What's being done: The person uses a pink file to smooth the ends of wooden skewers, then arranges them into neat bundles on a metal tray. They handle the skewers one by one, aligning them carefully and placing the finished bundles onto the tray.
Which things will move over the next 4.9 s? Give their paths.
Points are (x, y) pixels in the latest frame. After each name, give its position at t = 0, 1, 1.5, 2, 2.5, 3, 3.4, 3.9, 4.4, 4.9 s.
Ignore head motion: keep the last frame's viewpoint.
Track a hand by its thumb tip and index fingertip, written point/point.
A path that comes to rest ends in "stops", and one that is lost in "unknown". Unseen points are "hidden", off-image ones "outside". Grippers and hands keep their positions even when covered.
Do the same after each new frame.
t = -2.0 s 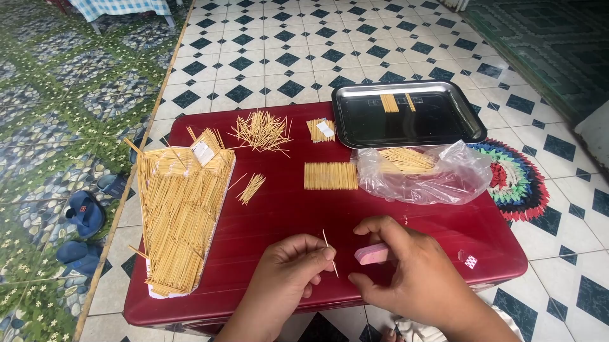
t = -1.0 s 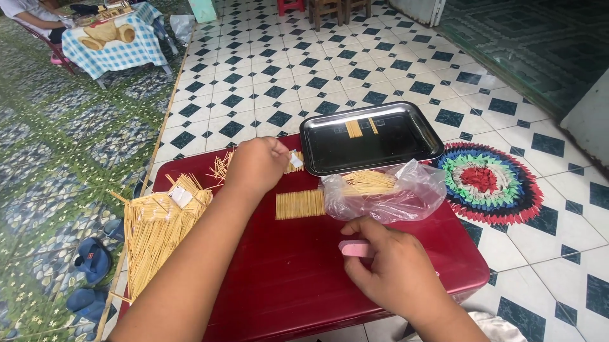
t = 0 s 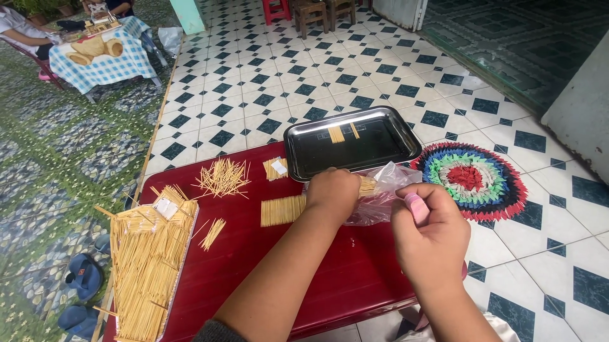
pink nail file: (416, 207) (413, 208) (413, 208) (408, 208) (312, 283) (311, 295) (311, 300) (308, 300) (319, 276) (319, 273)
single wooden skewer: hidden hidden hidden hidden (283, 285) (286, 284) (287, 288) (284, 291) (292, 305) (289, 302)
left hand: (347, 207)/(351, 191) (349, 214)/(355, 184) (346, 207)/(357, 182) (341, 189)/(342, 190) (282, 287)/(288, 292) (284, 288)/(292, 291) (285, 282)/(292, 288) (285, 286)/(286, 290) (294, 297)/(295, 303) (290, 295)/(296, 298)
right hand: (403, 203)/(400, 196) (400, 204)/(396, 198) (400, 205)/(396, 199) (396, 204)/(392, 200) (292, 294)/(284, 246) (288, 322)/(287, 254) (290, 329)/(286, 260) (289, 335)/(286, 257) (300, 284)/(298, 290) (298, 283)/(297, 292)

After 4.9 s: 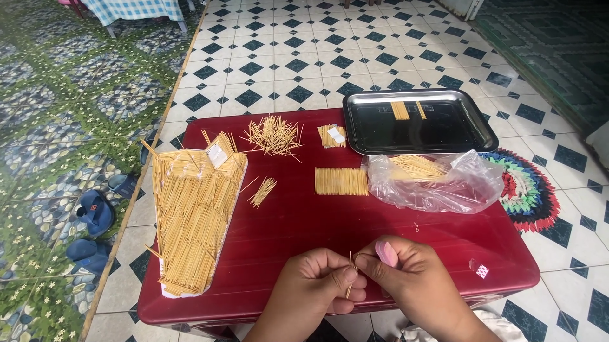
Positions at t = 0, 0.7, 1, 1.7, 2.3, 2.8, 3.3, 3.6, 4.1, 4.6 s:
pink nail file: (386, 253) (393, 250) (397, 245) (375, 272) (373, 259) (390, 233) (374, 248) (372, 248) (383, 253) (377, 268)
single wooden skewer: (351, 277) (357, 270) (357, 262) (354, 264) (351, 258) (353, 260) (350, 263) (351, 264) (348, 258) (337, 252)
left hand: (355, 270)/(359, 274) (339, 275)/(344, 266) (355, 264)/(353, 270) (352, 265)/(353, 270) (351, 264)/(353, 270) (353, 266)/(357, 274) (345, 264)/(357, 276) (352, 266)/(352, 278) (347, 261)/(345, 269) (340, 254)/(340, 265)
right hand: (361, 259)/(358, 268) (366, 253)/(365, 261) (368, 247)/(367, 256) (349, 302)/(360, 239) (345, 303)/(360, 221) (383, 232)/(383, 238) (366, 251)/(364, 248) (365, 251)/(363, 248) (368, 262)/(360, 260) (362, 283)/(350, 272)

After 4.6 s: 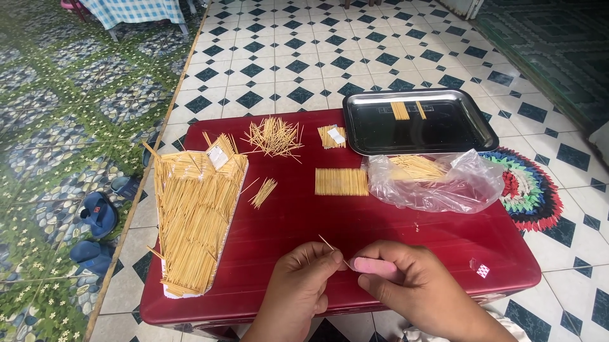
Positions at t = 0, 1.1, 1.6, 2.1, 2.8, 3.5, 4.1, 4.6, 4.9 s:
pink nail file: (376, 267) (371, 254) (382, 252) (395, 234) (396, 232) (384, 256) (393, 249) (369, 266) (370, 268)
single wooden skewer: (336, 252) (351, 272) (353, 267) (279, 206) (276, 206) stops
single wooden skewer: hidden hidden hidden hidden (271, 204) (343, 273) (333, 265) (325, 260) (325, 261)
left hand: (339, 254)/(339, 264) (353, 266)/(360, 277) (353, 267)/(361, 275) (275, 211)/(274, 212) (281, 217)/(291, 202) (373, 281)/(391, 279) (356, 266)/(371, 274) (362, 259)/(359, 271) (363, 262)/(360, 276)
right hand: (361, 282)/(349, 271) (359, 257)/(362, 265) (371, 254)/(368, 258) (383, 230)/(383, 238) (381, 228)/(390, 244) (361, 264)/(357, 268) (373, 258)/(375, 270) (353, 310)/(349, 240) (356, 304)/(350, 242)

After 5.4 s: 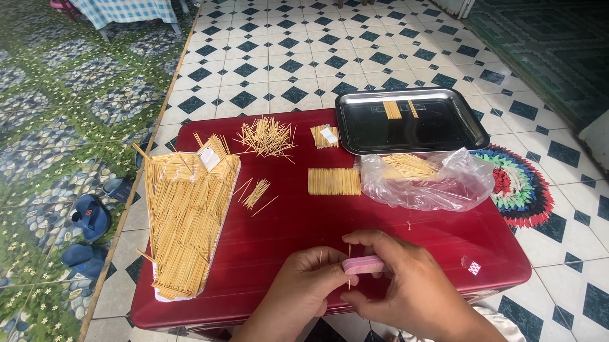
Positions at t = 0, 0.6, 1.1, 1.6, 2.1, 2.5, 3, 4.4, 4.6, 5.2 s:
pink nail file: (363, 265) (366, 259) (379, 238) (370, 254) (373, 259) (382, 252) (374, 238) (385, 235) (389, 232) (383, 237)
single wooden skewer: (349, 267) (348, 265) (348, 265) (347, 269) (337, 247) (347, 257) (348, 259) hidden hidden hidden
single wooden skewer: (320, 261) (315, 261) (314, 262) (310, 257) (306, 252) (309, 259) hidden hidden hidden (325, 246)
left hand: (355, 266)/(355, 272) (354, 270)/(355, 266) (351, 264)/(356, 265) (351, 263)/(359, 269) (339, 246)/(338, 250) (346, 261)/(350, 261) (350, 267)/(352, 264) (259, 202)/(255, 203) (286, 242)/(300, 236) (329, 247)/(339, 242)
right hand: (349, 300)/(344, 242) (364, 262)/(361, 263) (376, 241)/(377, 241) (366, 255)/(365, 259) (350, 273)/(352, 265) (361, 256)/(362, 263) (367, 240)/(361, 243) (376, 233)/(377, 250) (376, 229)/(396, 254) (375, 236)/(368, 243)

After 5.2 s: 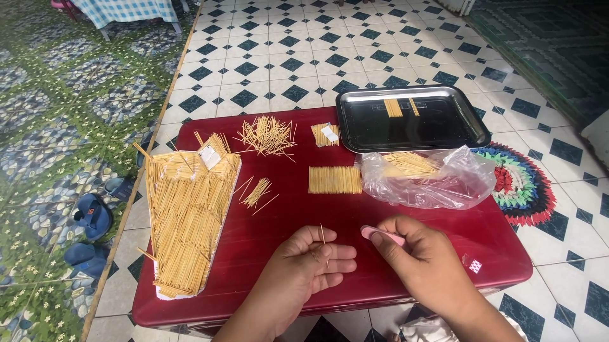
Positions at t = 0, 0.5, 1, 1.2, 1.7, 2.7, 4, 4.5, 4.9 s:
pink nail file: (383, 236) (365, 260) (364, 262) (364, 261) (364, 258) (381, 236) (365, 257) (376, 241) (365, 246)
single wooden skewer: (324, 244) (349, 259) (349, 262) (351, 262) (350, 261) (349, 260) (349, 261) (348, 262) (342, 261)
left hand: (328, 245)/(338, 240) (353, 262)/(362, 253) (348, 266)/(356, 267) (350, 268)/(357, 269) (352, 262)/(354, 265) (350, 261)/(357, 264) (353, 264)/(355, 269) (349, 261)/(359, 267) (341, 254)/(355, 266)
right hand: (374, 234)/(367, 241) (347, 295)/(347, 234) (348, 296)/(349, 240) (345, 297)/(349, 240) (344, 294)/(350, 237) (378, 233)/(378, 245) (365, 248)/(363, 265) (376, 237)/(375, 249) (361, 244)/(360, 252)

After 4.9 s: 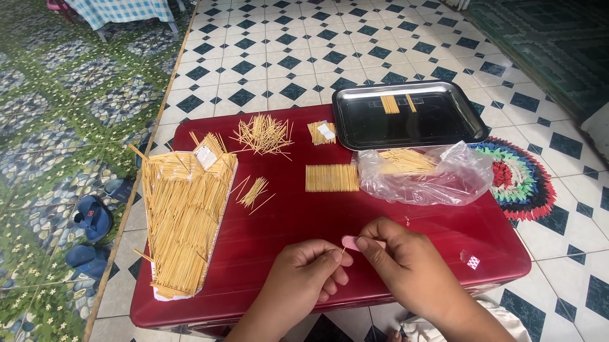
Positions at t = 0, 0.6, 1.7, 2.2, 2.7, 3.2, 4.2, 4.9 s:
pink nail file: (363, 244) (376, 233) (385, 228) (384, 229) (383, 232) (380, 234) (382, 233) (424, 221)
small bundle of wooden skewers: (253, 192) (253, 192) (266, 200) (268, 209) (273, 211) stops
left hand: (339, 253)/(352, 264) (252, 204)/(251, 216) (256, 204)/(269, 201) (269, 212)/(271, 208) (316, 245)/(278, 210) (320, 247)/(277, 207) (323, 248)/(275, 204) (330, 255)/(282, 209)
right hand: (358, 242)/(358, 250) (368, 229)/(374, 245) (383, 223)/(383, 239) (375, 225)/(382, 242) (375, 227)/(379, 244) (378, 228)/(377, 244) (378, 227)/(376, 244) (412, 214)/(420, 226)

